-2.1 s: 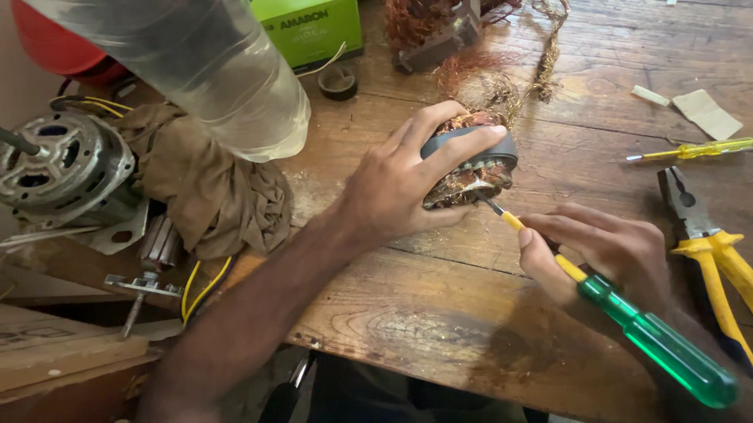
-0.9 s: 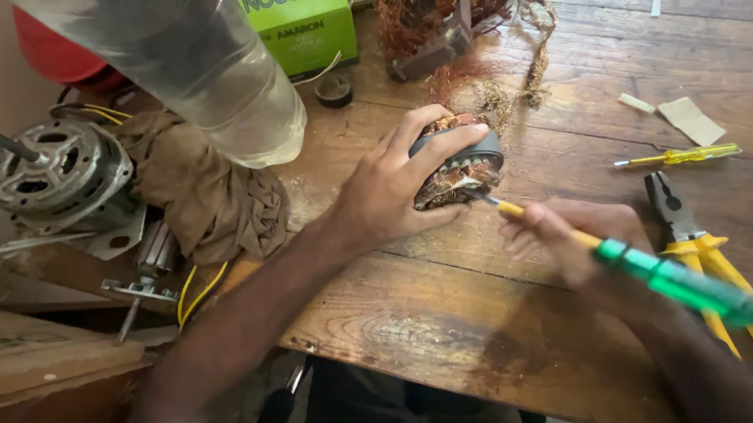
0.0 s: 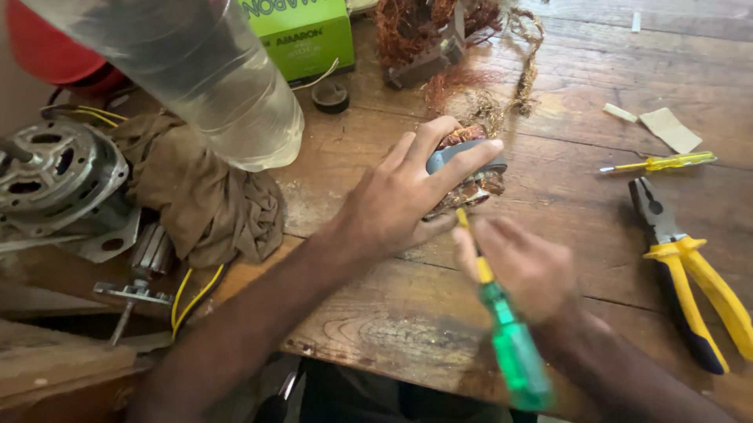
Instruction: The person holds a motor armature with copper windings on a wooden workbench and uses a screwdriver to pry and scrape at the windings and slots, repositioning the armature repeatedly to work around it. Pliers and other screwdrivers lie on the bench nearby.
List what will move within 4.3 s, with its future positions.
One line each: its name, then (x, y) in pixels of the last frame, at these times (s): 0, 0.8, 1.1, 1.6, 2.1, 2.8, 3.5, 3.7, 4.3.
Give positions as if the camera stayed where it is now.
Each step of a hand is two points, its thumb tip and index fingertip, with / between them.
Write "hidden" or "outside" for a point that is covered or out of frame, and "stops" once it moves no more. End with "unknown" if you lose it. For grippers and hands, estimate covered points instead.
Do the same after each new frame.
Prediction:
grey motor core with copper windings: (466, 169) (466, 170) (455, 170) (463, 168) (457, 166) (452, 169) (439, 177) (440, 176) (440, 183)
green-handled screwdriver: (495, 298) (552, 271) (561, 263) (578, 247) (558, 256) (531, 264) (708, 200) (601, 167) (533, 128)
left hand: (462, 225)/(496, 146) (468, 222)/(493, 145) (456, 213)/(476, 137) (462, 205)/(484, 140) (461, 206)/(477, 137) (447, 171)/(425, 154) (427, 199)/(438, 153) (434, 199)/(451, 158) (438, 234)/(451, 180)
right hand: (463, 239)/(464, 230) (498, 214)/(473, 211) (500, 217)/(486, 219) (523, 194)/(488, 202) (500, 204)/(472, 197) (479, 216)/(479, 214) (612, 165)/(594, 165) (574, 166)/(584, 144) (446, 262)/(459, 212)

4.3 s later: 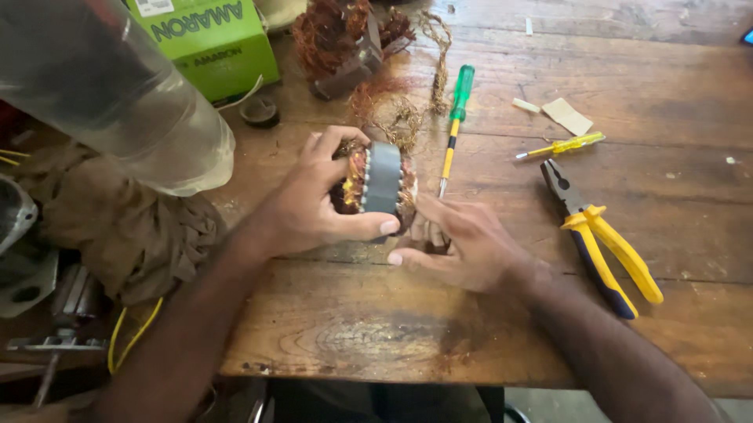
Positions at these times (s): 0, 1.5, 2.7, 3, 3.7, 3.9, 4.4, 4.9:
grey motor core with copper windings: (381, 186) (403, 202) (414, 200) (423, 198) (430, 198) (430, 195) (398, 180) (396, 180)
left hand: (386, 234)/(391, 181) (383, 271)/(395, 182) (404, 261)/(409, 175) (411, 263)/(411, 172) (418, 270)/(420, 179) (418, 264)/(423, 172) (392, 234)/(389, 159) (378, 231)/(386, 156)
right hand: (397, 260)/(404, 211) (411, 256)/(395, 214) (431, 259)/(412, 199) (436, 257)/(419, 185) (443, 260)/(424, 192) (445, 254)/(427, 188) (420, 243)/(423, 222) (439, 206)/(434, 189)

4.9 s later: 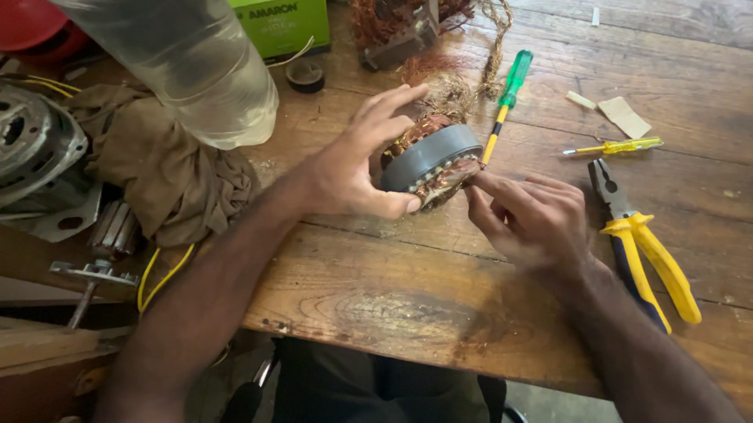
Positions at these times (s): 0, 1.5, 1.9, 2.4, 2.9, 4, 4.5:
left hand: (405, 211)/(423, 137) (434, 216)/(440, 92) (436, 219)/(437, 102) (432, 210)/(439, 144) (426, 203)/(432, 135) (410, 210)/(429, 133) (418, 208)/(429, 137)
right hand: (471, 194)/(469, 176) (468, 194)/(473, 172) (467, 198)/(466, 186) (457, 201)/(461, 167) (443, 196)/(455, 187) (438, 205)/(457, 202) (444, 202)/(451, 188)

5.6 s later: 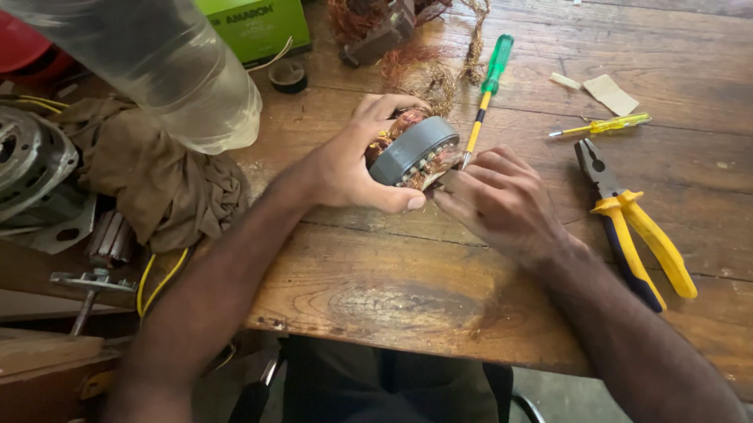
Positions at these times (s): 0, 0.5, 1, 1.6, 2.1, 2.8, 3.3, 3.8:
grey motor core with copper windings: (413, 152) (412, 151) (416, 165) (426, 176) (431, 176) (435, 172) (437, 172) (420, 156)
left hand: (411, 206)/(423, 110) (420, 206)/(414, 100) (424, 227)/(428, 134) (431, 227)/(418, 141) (443, 231)/(425, 145) (434, 218)/(427, 151) (430, 214)/(413, 175) (415, 182)/(423, 141)
right hand: (438, 200)/(449, 190) (436, 201)/(454, 192) (448, 194)/(453, 198) (446, 213)/(441, 204) (455, 207)/(434, 192) (446, 206)/(437, 194) (445, 197)/(432, 190) (435, 190)/(434, 182)

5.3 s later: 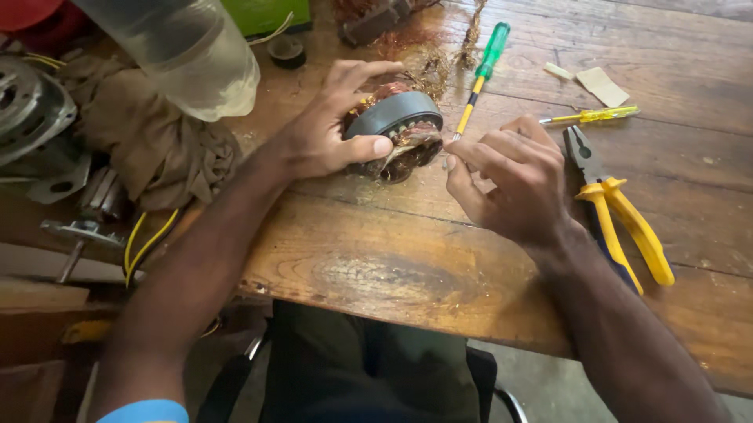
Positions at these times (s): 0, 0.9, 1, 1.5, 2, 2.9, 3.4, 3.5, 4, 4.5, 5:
grey motor core with copper windings: (395, 128) (396, 127) (397, 127) (406, 127) (408, 131) (410, 131) (410, 129) (412, 132) (442, 152) (421, 143) (402, 137)
left hand: (382, 155)/(398, 85) (385, 154)/(399, 118) (388, 154)/(403, 113) (402, 152)/(412, 87) (402, 156)/(413, 85) (418, 141)/(407, 121) (418, 140)/(413, 100) (420, 147)/(417, 109) (453, 182)/(440, 118) (427, 164)/(419, 105) (401, 154)/(407, 105)
right hand: (455, 157)/(450, 148) (466, 155)/(459, 147) (466, 154)/(459, 148) (461, 159)/(461, 155) (416, 191)/(426, 163) (420, 188)/(418, 173) (451, 148)/(472, 87) (443, 159)/(460, 99) (452, 164)/(439, 126) (445, 162)/(435, 119) (432, 157)/(445, 94)

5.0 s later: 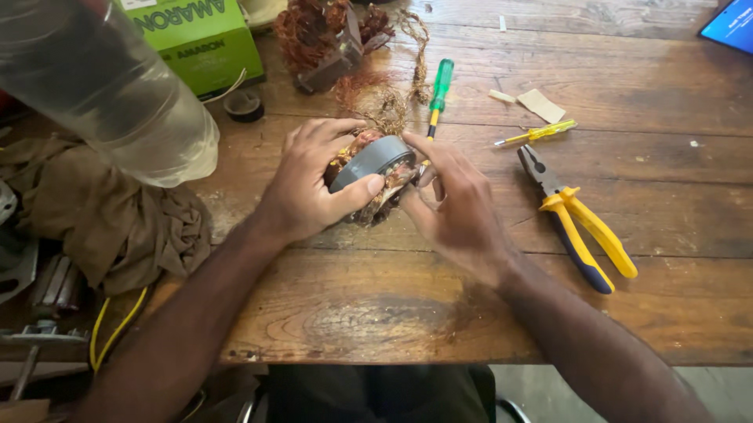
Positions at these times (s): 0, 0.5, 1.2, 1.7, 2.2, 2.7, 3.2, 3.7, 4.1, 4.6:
left hand: (374, 190)/(371, 141) (373, 193)/(368, 142) (378, 193)/(371, 144) (374, 197)/(367, 148) (375, 199)/(371, 152) (380, 197)/(367, 150) (385, 201)/(377, 161) (385, 190)/(381, 152) (388, 190)/(389, 151) (383, 194)/(384, 173)
right hand: (403, 189)/(407, 130) (406, 194)/(410, 137) (409, 189)/(412, 138) (408, 195)/(409, 139) (409, 199)/(411, 149) (410, 201)/(411, 149) (414, 199)/(413, 149) (405, 204)/(413, 191) (393, 221)/(389, 190) (436, 205)/(428, 194)

